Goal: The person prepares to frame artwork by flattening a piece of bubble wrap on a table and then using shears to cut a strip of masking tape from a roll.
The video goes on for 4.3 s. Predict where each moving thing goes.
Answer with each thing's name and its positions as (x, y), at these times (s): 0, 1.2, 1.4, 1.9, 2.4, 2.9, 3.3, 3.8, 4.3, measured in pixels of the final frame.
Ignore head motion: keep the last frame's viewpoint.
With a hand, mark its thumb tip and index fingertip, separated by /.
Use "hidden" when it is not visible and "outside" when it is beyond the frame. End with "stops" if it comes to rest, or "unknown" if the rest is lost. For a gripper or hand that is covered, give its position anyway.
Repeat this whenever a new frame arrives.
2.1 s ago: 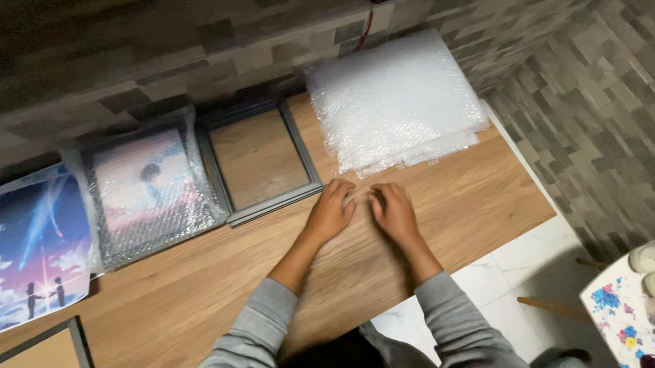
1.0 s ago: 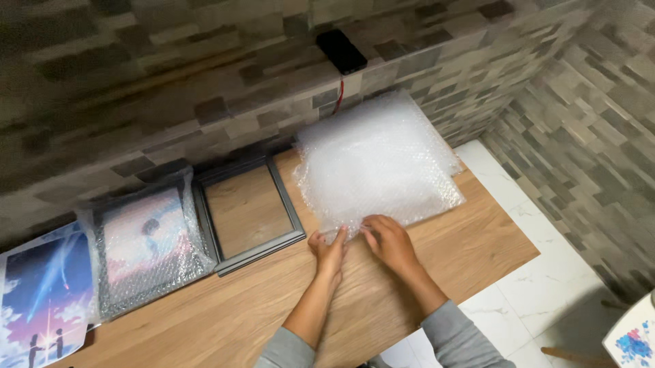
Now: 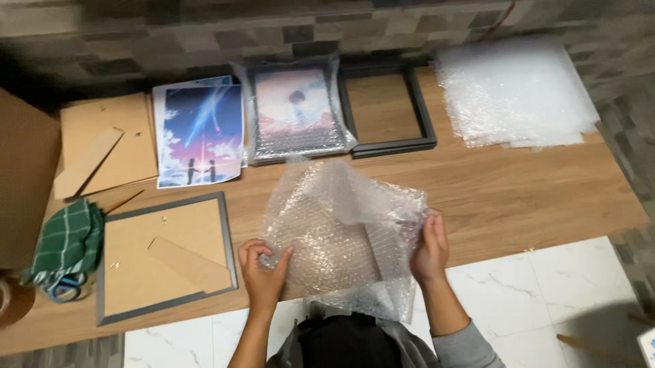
long bubble wrap sheet: (343, 230) (356, 221) (355, 225) (354, 223) (350, 224) (342, 231) (339, 233) (343, 227) (345, 214)
left hand: (289, 249)/(272, 256) (324, 241)/(304, 213) (328, 231)/(307, 202) (323, 233)/(299, 205) (339, 227)/(316, 198) (393, 228)/(377, 196) (390, 226)/(375, 193) (374, 228)/(354, 201) (322, 243)/(307, 228)
right hand: (430, 220)/(429, 213) (474, 212)/(523, 217) (381, 215)/(392, 187) (374, 220)/(384, 193) (407, 207)/(420, 185) (437, 202)/(450, 183) (438, 203)/(451, 183) (405, 223)/(411, 197) (390, 219)/(397, 190)

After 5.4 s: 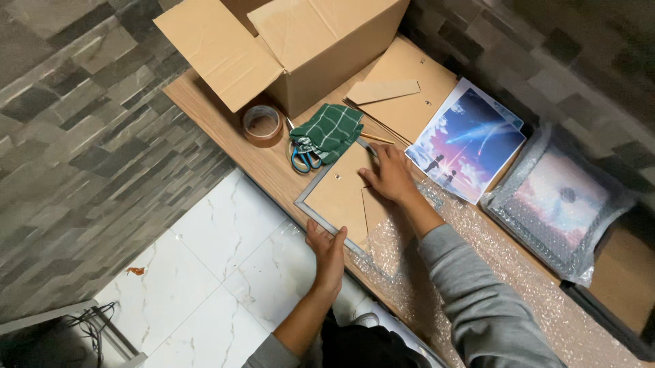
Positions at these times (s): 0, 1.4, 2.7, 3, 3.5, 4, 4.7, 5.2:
dark picture frame with cardboard back: (358, 210) (357, 201) (365, 154) (440, 208) (471, 284) (460, 288) (461, 293) (463, 295)
left hand: (345, 228)/(309, 222) (345, 225)/(307, 215) (329, 216)/(286, 188) (405, 256)/(367, 214) (433, 301)/(416, 287) (428, 303)/(414, 308) (419, 313)/(410, 321) (428, 320)/(405, 331)
right hand: (359, 173)/(370, 146) (365, 186)/(384, 153) (393, 163)/(453, 115) (469, 213)/(522, 174) (495, 278)/(519, 239) (482, 281)/(495, 242) (476, 285)/(489, 244) (475, 287)/(489, 247)

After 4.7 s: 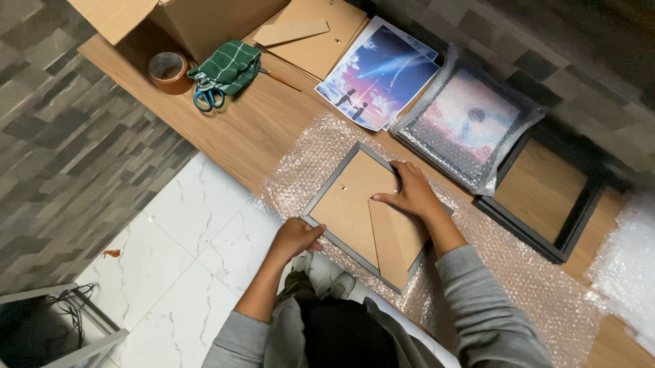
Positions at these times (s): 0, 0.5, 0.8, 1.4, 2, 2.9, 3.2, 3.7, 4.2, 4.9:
long bubble wrap sheet: (435, 250) (435, 250) (435, 250) (435, 250) (435, 250) (435, 250) (424, 250) (439, 253) (457, 263) (461, 263)
dark picture frame with cardboard back: (376, 217) (376, 217) (377, 215) (373, 216) (379, 223) (383, 225) stops
left hand: (323, 230)/(319, 241) (325, 232)/(308, 246) (320, 182)/(330, 175) (322, 181)/(334, 170) (326, 187)/(340, 173) (320, 184)/(324, 173) (292, 178)/(276, 153) (328, 205)/(333, 185) (366, 241)/(372, 226) (362, 225)/(373, 200)
right hand: (374, 199)/(389, 163) (373, 201)/(390, 165) (412, 220)/(439, 201) (428, 247)/(439, 236) (432, 250)/(445, 239) (434, 246)/(455, 238) (377, 188)/(386, 176) (339, 149)/(355, 151) (384, 197)/(399, 190) (406, 205)/(427, 194)

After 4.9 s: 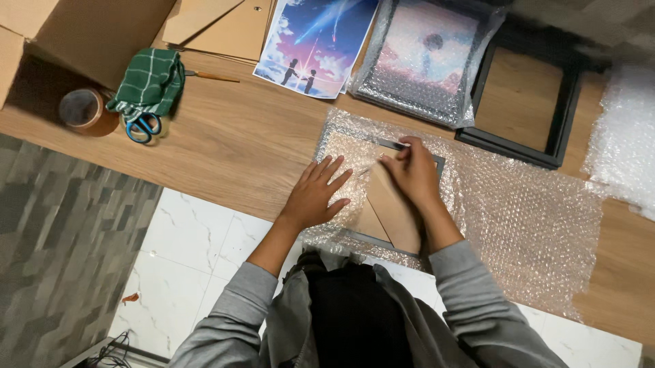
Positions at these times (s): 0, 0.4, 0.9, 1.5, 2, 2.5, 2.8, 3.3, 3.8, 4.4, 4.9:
long bubble wrap sheet: (455, 210) (450, 209) (449, 211) (451, 211) (450, 212) (447, 213) (448, 210) (432, 188) (453, 214) stops
blue-handled scissors: (143, 126) (143, 126) (143, 126) (143, 126) (143, 126) (143, 126) (143, 126) (143, 126) (143, 126) (137, 121) (176, 115)
left hand: (348, 202)/(351, 172) (348, 202)/(350, 169) (350, 202)/(350, 168) (353, 210)/(355, 172) (359, 217)/(366, 180) (362, 217)/(361, 193) (361, 217)/(359, 199) (338, 218)/(335, 212) (196, 182)/(197, 175) (105, 122)/(104, 108) (153, 136)/(131, 123)
right hand: (385, 164)/(403, 146) (440, 190)/(445, 180) (430, 191)/(440, 179) (425, 193)/(439, 182) (418, 190)/(436, 174) (366, 161)/(369, 137) (363, 163)/(364, 137) (331, 174)/(328, 153) (240, 159)/(240, 140) (143, 134)/(145, 114) (180, 119)/(187, 112)

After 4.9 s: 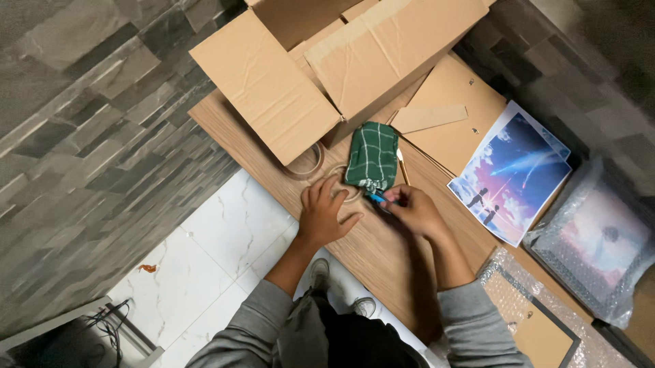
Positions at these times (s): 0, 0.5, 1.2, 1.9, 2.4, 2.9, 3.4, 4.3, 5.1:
blue-handled scissors: (378, 197) (419, 246) (467, 294) stops
pale yellowish tape roll: (344, 182) (352, 216) (453, 329) outside outside outside outside outside outside
left hand: (356, 212)/(346, 193) (360, 236)/(350, 232) (448, 341)/(433, 328) outside outside outside outside outside outside
right hand: (382, 205)/(385, 197) (425, 257)/(427, 245) (483, 307)/(476, 289) outside outside outside outside outside outside

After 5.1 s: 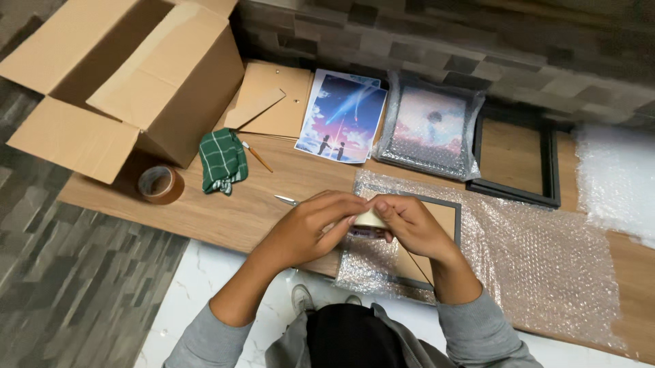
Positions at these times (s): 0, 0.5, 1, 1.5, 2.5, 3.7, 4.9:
pale yellowish tape roll: (368, 222) (374, 240) (381, 242) (386, 242) (377, 244) (353, 251) (296, 234)
left hand: (353, 217)/(368, 212) (358, 222)/(360, 221) (371, 223)/(365, 222) (373, 224)/(372, 218) (363, 226)/(359, 222) (341, 234)/(339, 233) (305, 239)/(292, 210)
right hand: (376, 200)/(360, 219) (379, 193)/(378, 231) (378, 191)/(388, 232) (383, 189)/(390, 229) (374, 194)/(378, 230) (346, 205)/(342, 227) (304, 222)/(304, 217)

